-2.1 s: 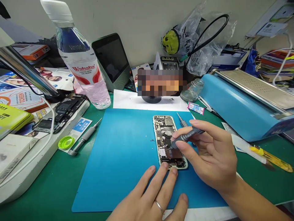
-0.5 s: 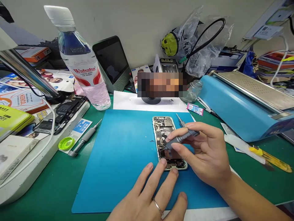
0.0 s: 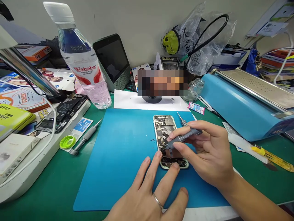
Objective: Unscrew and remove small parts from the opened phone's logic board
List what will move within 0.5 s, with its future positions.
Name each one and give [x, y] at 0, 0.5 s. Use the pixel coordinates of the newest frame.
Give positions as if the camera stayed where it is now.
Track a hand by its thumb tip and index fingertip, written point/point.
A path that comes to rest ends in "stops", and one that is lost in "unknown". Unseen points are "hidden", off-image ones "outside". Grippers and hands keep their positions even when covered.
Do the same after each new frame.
right hand: [175, 143]/[188, 127] [181, 140]/[195, 117]

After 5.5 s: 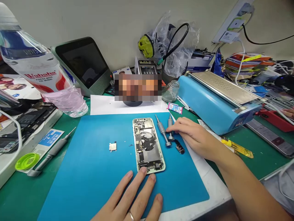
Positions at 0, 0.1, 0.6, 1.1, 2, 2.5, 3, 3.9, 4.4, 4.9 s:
dark gray precision screwdriver: [170, 127] [171, 128] [166, 128] [161, 131] [162, 131] [171, 147] [174, 140] [158, 155] [156, 156] [152, 161]
left hand: outside/[164, 195] outside/[164, 195] outside/[161, 195] outside/[161, 195] [152, 217]/[161, 192] outside/[162, 193] outside/[162, 195] outside/[162, 198] outside/[161, 194] outside/[161, 193]
right hand: [178, 127]/[166, 131] [177, 127]/[166, 130] [172, 133]/[167, 141] [168, 138]/[163, 143] [166, 144]/[163, 142] [187, 137]/[176, 132] [168, 147]/[176, 125] [154, 157]/[159, 140] [153, 161]/[159, 146] [152, 163]/[157, 151]

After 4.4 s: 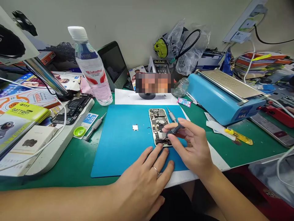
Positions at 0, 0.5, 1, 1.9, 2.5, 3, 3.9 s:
right hand: [169, 137]/[178, 120] [169, 137]/[177, 122] [170, 136]/[175, 124] [173, 137]/[177, 122] [168, 135]/[171, 120] [168, 135]/[175, 118] [168, 137]/[177, 120]

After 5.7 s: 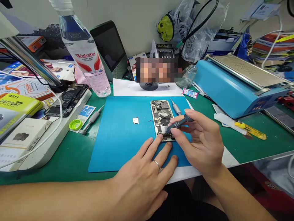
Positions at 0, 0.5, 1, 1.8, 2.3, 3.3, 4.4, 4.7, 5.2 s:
dark gray precision screwdriver: [178, 124] [179, 124] [178, 123] [172, 122] [170, 122] [168, 121] [166, 126] [166, 123] [165, 122]
right hand: [172, 131]/[186, 110] [174, 129]/[190, 108] [173, 129]/[189, 108] [169, 129]/[180, 109] [168, 130]/[178, 111] [167, 125]/[167, 114] [167, 128]/[170, 117] [168, 127]/[170, 114] [167, 129]/[169, 109]

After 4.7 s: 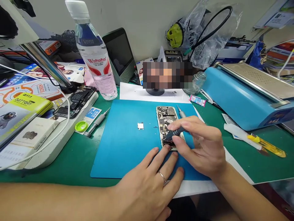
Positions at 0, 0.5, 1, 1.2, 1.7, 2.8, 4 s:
dark gray precision screwdriver: [174, 133] [173, 132] [171, 131] [171, 131] [172, 130] [177, 127] [183, 127]
right hand: [175, 136]/[180, 125] [174, 138]/[179, 119] [172, 137]/[177, 119] [172, 137]/[174, 119] [170, 137]/[177, 119] [174, 134]/[185, 113] [176, 133]/[186, 114]

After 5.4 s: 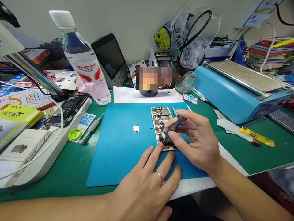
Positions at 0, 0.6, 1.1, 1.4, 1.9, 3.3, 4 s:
dark gray precision screwdriver: [174, 126] [177, 124] [184, 120] [185, 115] [187, 114] [185, 118] [199, 118]
left hand: [175, 207]/[180, 167] [172, 207]/[181, 168] [173, 207]/[181, 168] [181, 215]/[185, 175] [177, 215]/[185, 175] stops
right hand: [170, 132]/[176, 112] [172, 129]/[179, 109] [180, 123]/[193, 99] [180, 118]/[192, 97] [180, 121]/[197, 96] [188, 120]/[181, 113] [213, 159]/[197, 148]

